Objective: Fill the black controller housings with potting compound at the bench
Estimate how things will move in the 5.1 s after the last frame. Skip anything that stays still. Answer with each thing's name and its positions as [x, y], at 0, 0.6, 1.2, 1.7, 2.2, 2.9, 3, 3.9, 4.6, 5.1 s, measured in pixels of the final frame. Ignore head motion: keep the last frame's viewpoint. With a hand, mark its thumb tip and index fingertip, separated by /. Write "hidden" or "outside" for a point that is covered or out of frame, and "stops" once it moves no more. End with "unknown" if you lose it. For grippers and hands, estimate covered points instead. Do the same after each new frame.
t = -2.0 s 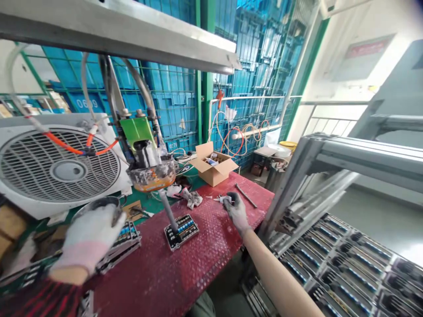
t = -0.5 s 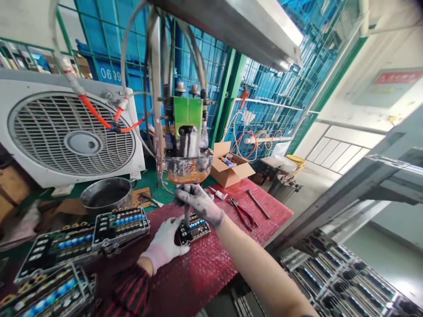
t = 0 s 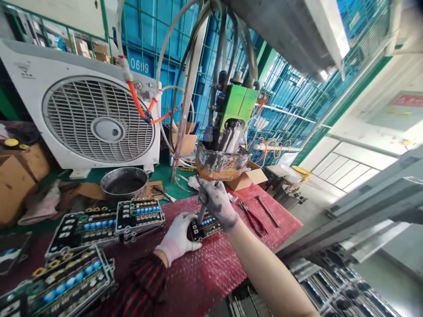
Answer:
right hand: [198, 177]/[208, 193] [197, 179]/[208, 194] [198, 180]/[209, 191] [201, 179]/[209, 193] [201, 179]/[209, 192] [200, 178]/[208, 191] [201, 177]/[208, 189] [201, 176]/[210, 182] stops

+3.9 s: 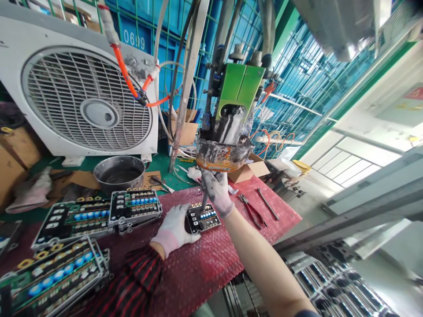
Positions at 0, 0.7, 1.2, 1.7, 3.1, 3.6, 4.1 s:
green potting dispenser head with nozzle: [231, 121] [229, 122] [228, 122] hidden [249, 110] [247, 114] [248, 121]

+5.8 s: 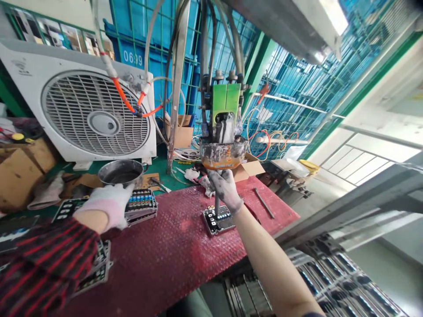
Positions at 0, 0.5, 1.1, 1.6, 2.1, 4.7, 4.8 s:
green potting dispenser head with nozzle: [225, 126] [206, 118] [202, 119] [205, 124] stops
small black controller housing: [168, 208] [198, 214] [194, 214] [198, 210] [204, 208] [199, 214] [199, 214]
large black controller housing: [93, 260] [93, 260] [93, 260] [93, 260] hidden [50, 293] [45, 281]
right hand: [205, 167]/[215, 179] [184, 164]/[195, 169] [179, 166]/[189, 167] [184, 168]/[193, 168] [240, 200]/[232, 189] outside/[209, 307] [170, 315]/[165, 285]

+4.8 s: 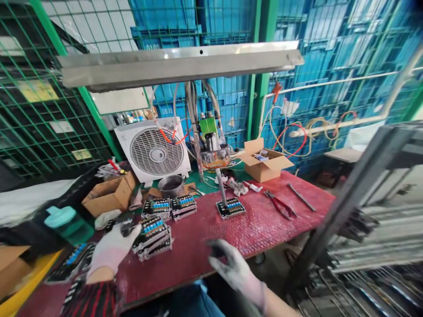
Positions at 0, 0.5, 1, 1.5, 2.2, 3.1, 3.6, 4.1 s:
large black controller housing: [149, 231] [147, 228] [155, 205] [155, 206] [155, 207] [157, 208] [156, 206] [156, 203]
left hand: [138, 223]/[130, 225] [138, 222]/[135, 219] [179, 193]/[175, 196] unknown
right hand: [211, 260]/[207, 246] [164, 248]/[165, 224] [164, 248]/[165, 225] [190, 201]/[194, 191] [188, 207]/[191, 196] [192, 215]/[196, 205] stops

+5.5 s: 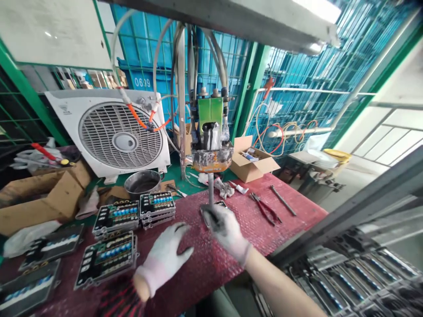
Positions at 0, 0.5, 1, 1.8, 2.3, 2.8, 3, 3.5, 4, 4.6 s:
left hand: [188, 246]/[188, 226] [208, 226]/[203, 202] unknown
right hand: [202, 213]/[196, 210] [195, 175]/[203, 186] [195, 174]/[203, 182] [197, 172]/[206, 180] [193, 172]/[201, 188] [193, 177]/[198, 188] [196, 172]/[205, 186] [193, 169]/[206, 180] stops

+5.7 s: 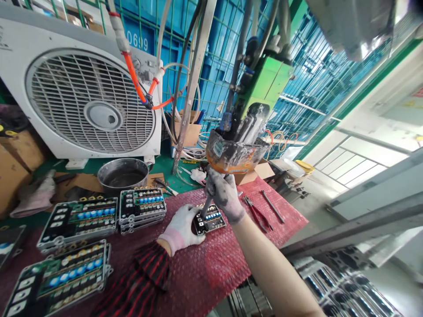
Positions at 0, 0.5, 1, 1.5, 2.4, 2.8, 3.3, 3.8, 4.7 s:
green potting dispenser head with nozzle: [254, 120] [245, 123] [241, 123] [242, 123] [247, 120] [250, 118] [261, 111] [258, 113] [255, 118]
left hand: [201, 237]/[203, 210] [202, 237]/[198, 208] [201, 237]/[198, 209] [201, 237]/[196, 205] [201, 237]/[196, 205] [203, 236]/[196, 203] [205, 233]/[194, 200] stops
right hand: [208, 167]/[216, 181] [204, 171]/[214, 174] [206, 169]/[218, 172] [210, 168]/[218, 172] unknown

